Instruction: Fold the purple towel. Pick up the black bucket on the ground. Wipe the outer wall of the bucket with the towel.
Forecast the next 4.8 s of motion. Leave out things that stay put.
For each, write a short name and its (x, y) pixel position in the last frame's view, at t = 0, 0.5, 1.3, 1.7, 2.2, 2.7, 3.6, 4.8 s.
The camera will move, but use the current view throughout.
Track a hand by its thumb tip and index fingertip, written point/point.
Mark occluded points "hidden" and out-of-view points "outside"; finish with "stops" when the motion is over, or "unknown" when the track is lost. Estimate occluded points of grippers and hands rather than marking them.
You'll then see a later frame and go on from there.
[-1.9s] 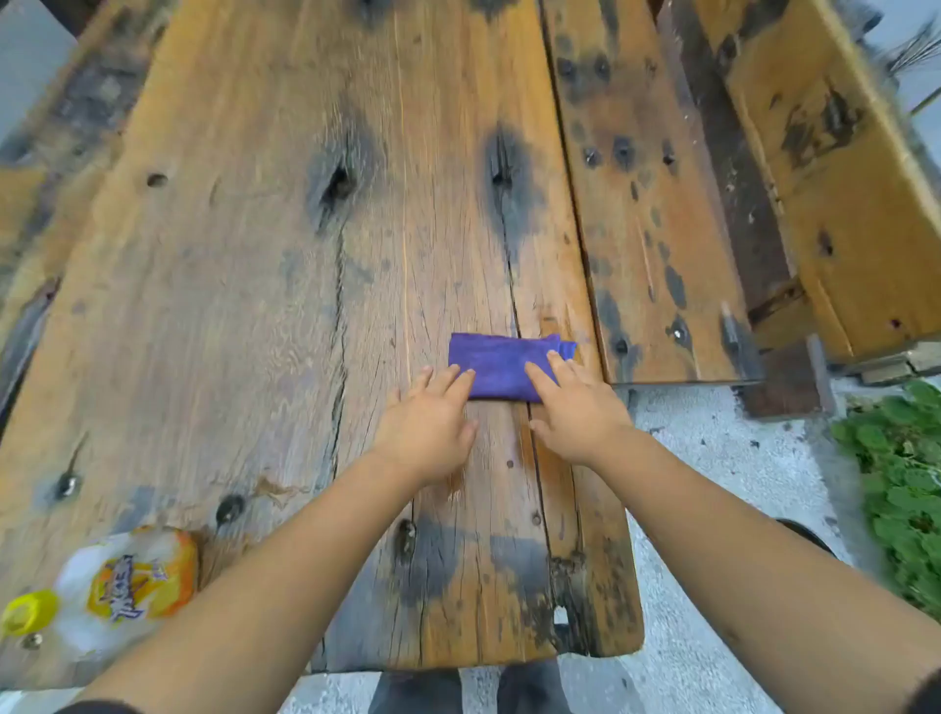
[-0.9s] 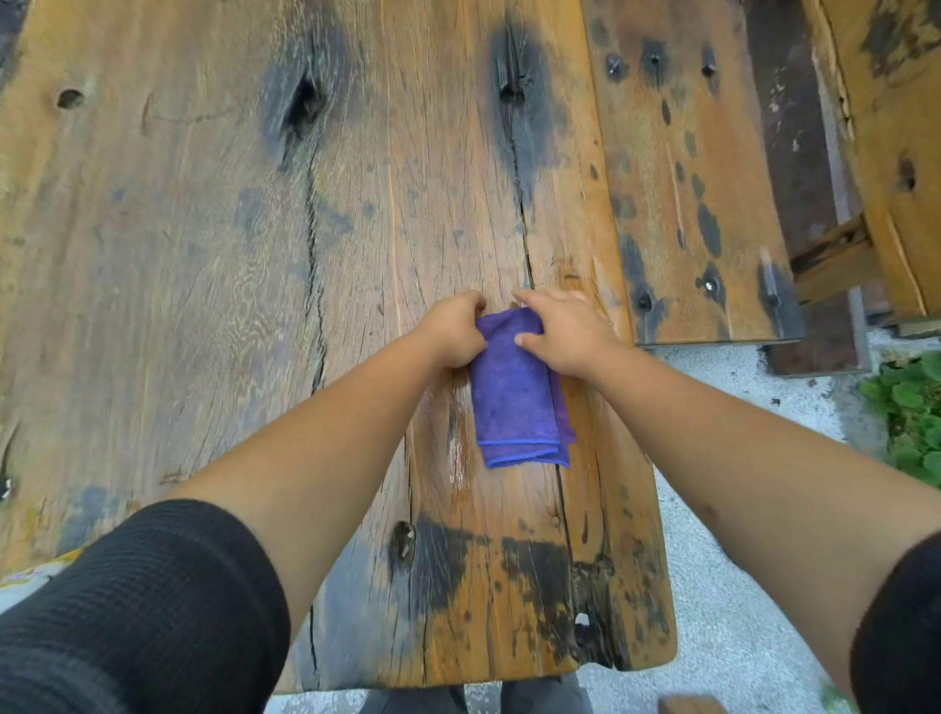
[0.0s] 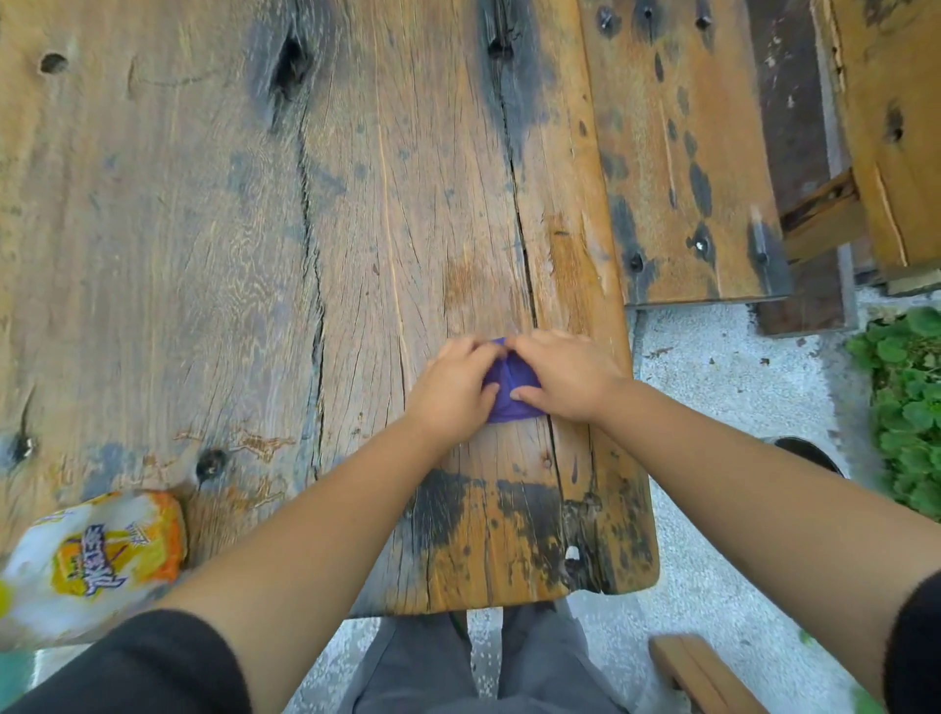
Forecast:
purple towel: (513, 383) (525, 415) (838, 658) outside (920, 614) (812, 538) (843, 489) (782, 477)
black bucket with chrome rim: (801, 456) (801, 456) (801, 456) (801, 456) (801, 456) (791, 485) (751, 469) (733, 455)
left hand: (495, 386)/(500, 356) (520, 424)/(506, 382) (820, 656)/(843, 623) outside (902, 606)/(925, 596) (763, 509)/(767, 499) (770, 446)/(768, 450) (753, 431)/(756, 429)
right hand: (511, 393)/(510, 351) (535, 420)/(545, 396) (828, 660)/(837, 623) outside (915, 610)/(915, 595) (803, 534)/(820, 531) (827, 488)/(856, 488) (769, 475)/(782, 470)

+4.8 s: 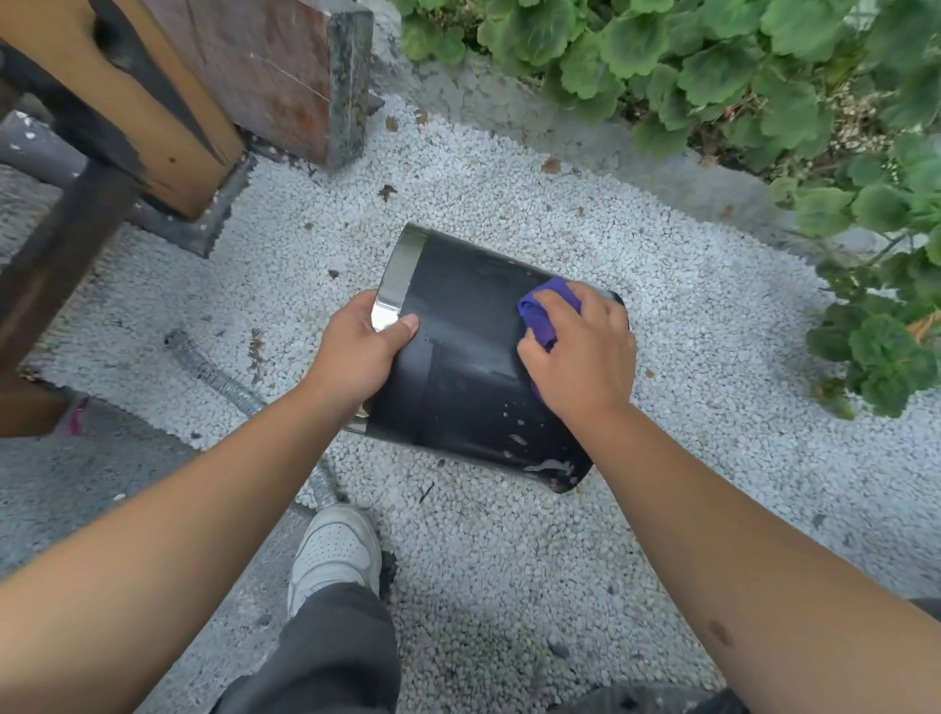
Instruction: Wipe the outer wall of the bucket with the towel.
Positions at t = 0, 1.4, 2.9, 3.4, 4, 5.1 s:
purple towel: (548, 311) (515, 313) (574, 301) (461, 270) (570, 292) (545, 270)
black bucket with chrome rim: (482, 356) (477, 359) (487, 353) (505, 332) (492, 335) (505, 309)
left hand: (415, 315)/(418, 304) (382, 376)/(375, 363) (409, 357)/(411, 322) (445, 341)/(467, 269) (430, 385)/(430, 287) (432, 317)/(412, 288)
right hand: (531, 335)/(537, 300) (505, 322)/(517, 283) (572, 310)/(565, 283) (457, 286)/(468, 240) (567, 298)/(565, 274) (543, 279)/(543, 254)

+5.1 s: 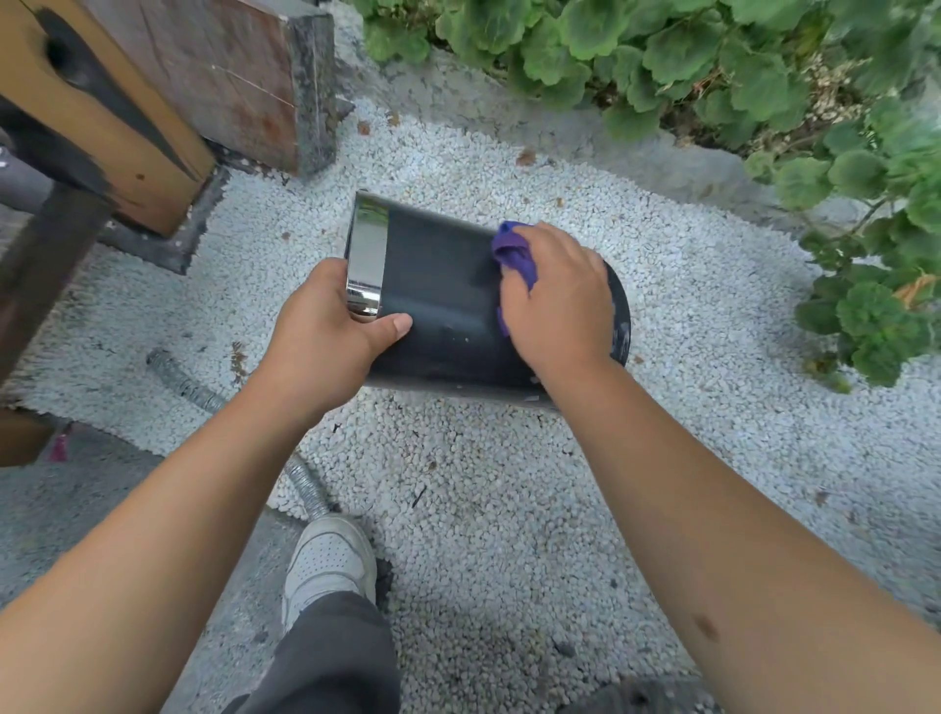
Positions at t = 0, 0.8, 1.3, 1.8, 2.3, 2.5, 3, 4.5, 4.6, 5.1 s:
purple towel: (515, 259) (552, 216) (436, 230) (544, 240) (530, 193) (402, 239) (529, 243) (546, 229) (525, 200) (432, 251)
black bucket with chrome rim: (479, 302) (473, 294) (480, 296) (463, 295) (450, 291) (476, 292) (463, 289) (432, 290) (428, 286) (442, 320)
left hand: (402, 314)/(379, 286) (409, 320)/(404, 284) (407, 308)/(399, 274) (395, 307)/(391, 286) (370, 289)/(374, 254) (387, 300)/(396, 256) (384, 289)/(389, 245) (387, 319)/(388, 255) (381, 297)/(376, 235) (416, 333)/(412, 240)
right hand: (513, 267)/(512, 243) (543, 223)/(541, 183) (436, 252)/(445, 206) (547, 257)/(549, 215) (528, 193)/(528, 167) (395, 260)/(394, 197) (523, 259)/(531, 214) (531, 243)/(543, 192) (504, 213)/(518, 159) (426, 268)/(439, 224)

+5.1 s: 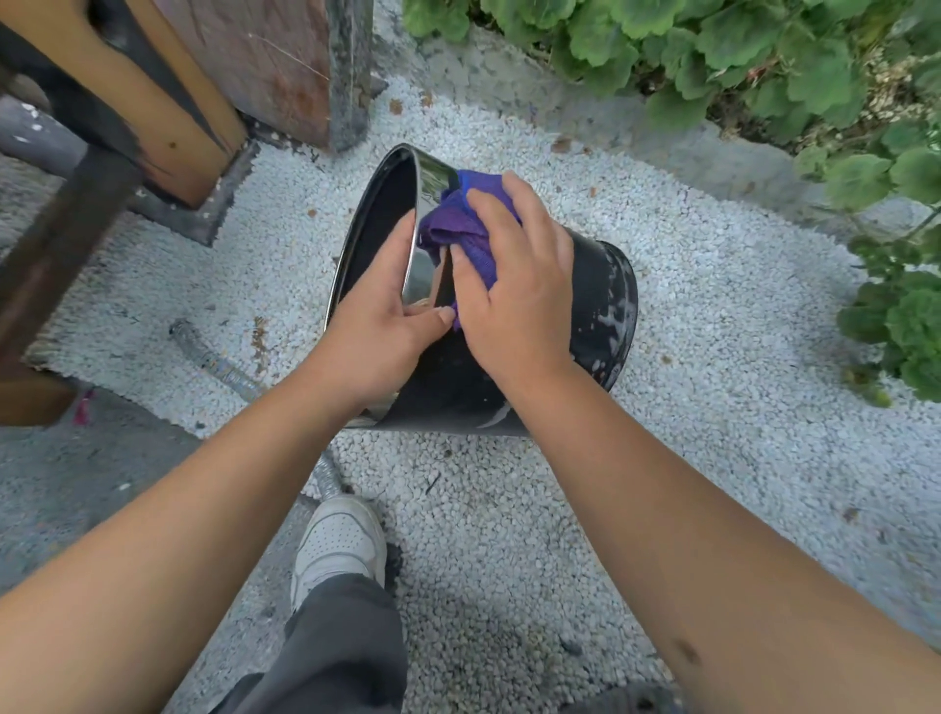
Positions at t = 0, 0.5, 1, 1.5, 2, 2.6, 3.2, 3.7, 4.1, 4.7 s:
purple towel: (468, 228) (548, 259) (588, 237) (536, 252) (515, 246) (419, 255) (536, 277) (551, 282) (433, 262) (538, 271)
black bucket with chrome rim: (473, 302) (476, 296) (472, 295) (458, 293) (460, 300) (476, 285) (470, 288) (457, 294) (467, 275) (463, 268)
left hand: (446, 313)/(448, 216) (448, 294)/(437, 204) (464, 288)/(442, 197) (458, 284)/(440, 198) (414, 308)/(420, 213) (407, 348)/(428, 264) (404, 330)/(415, 254) (402, 358)/(402, 270) (420, 324)/(408, 272) (410, 301)/(420, 248)
right hand: (461, 246)/(477, 201) (540, 269)/(552, 230) (605, 204)/(597, 203) (527, 224)/(542, 206) (486, 289)/(508, 214) (377, 308)/(397, 257) (527, 290)/(532, 272) (545, 285)/(548, 260) (432, 281)/(436, 219) (533, 275)/(537, 239)

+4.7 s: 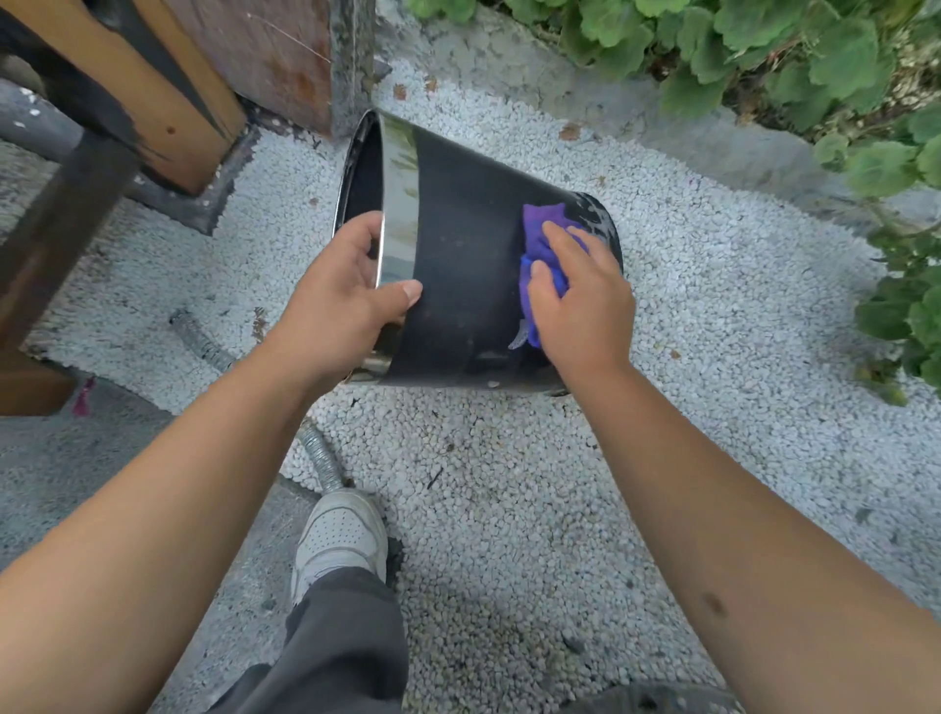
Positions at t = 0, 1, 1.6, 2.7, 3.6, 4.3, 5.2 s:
purple towel: (545, 262) (465, 240) (554, 259) (530, 250) (597, 230) (577, 235) (500, 178)
black bucket with chrome rim: (468, 258) (479, 244) (474, 258) (469, 242) (463, 239) (478, 218) (473, 239)
left hand: (412, 293)/(423, 236) (427, 303)/(443, 240) (435, 365)/(407, 246) (390, 243)/(378, 201) (430, 290)/(416, 227) (436, 242)/(441, 197) (440, 266)/(420, 276)
right hand: (540, 266)/(545, 228) (455, 257)/(466, 212) (550, 262)/(555, 225) (527, 263)/(532, 219) (606, 220)/(616, 168) (565, 255)/(565, 218) (503, 169)/(492, 116)

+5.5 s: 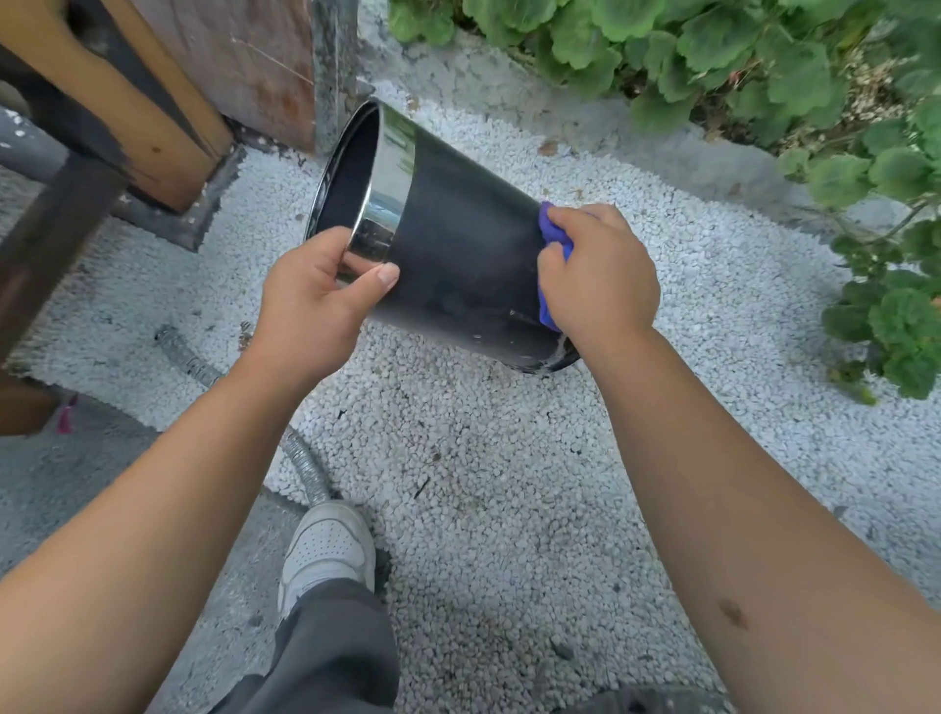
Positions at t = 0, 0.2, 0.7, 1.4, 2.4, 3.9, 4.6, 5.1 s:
purple towel: (554, 258) (561, 254) (535, 243) (472, 168) (575, 251) (549, 333) (535, 300) (519, 302)
black bucket with chrome rim: (453, 240) (454, 240) (425, 256) (421, 231) (415, 216) (433, 240) (396, 261) (399, 244)
left hand: (391, 263)/(383, 282) (399, 247)/(381, 267) (355, 214)/(353, 174) (402, 214)/(401, 169) (367, 247)/(337, 262) (355, 333)/(322, 301) (376, 354)/(329, 208) (392, 305)/(342, 152)
right hand: (567, 246)/(544, 224) (577, 244)/(550, 225) (518, 230)/(520, 200) (443, 214)/(465, 142) (552, 266)/(574, 212) (528, 355)/(547, 314) (521, 301)/(527, 266) (510, 304)/(516, 272)

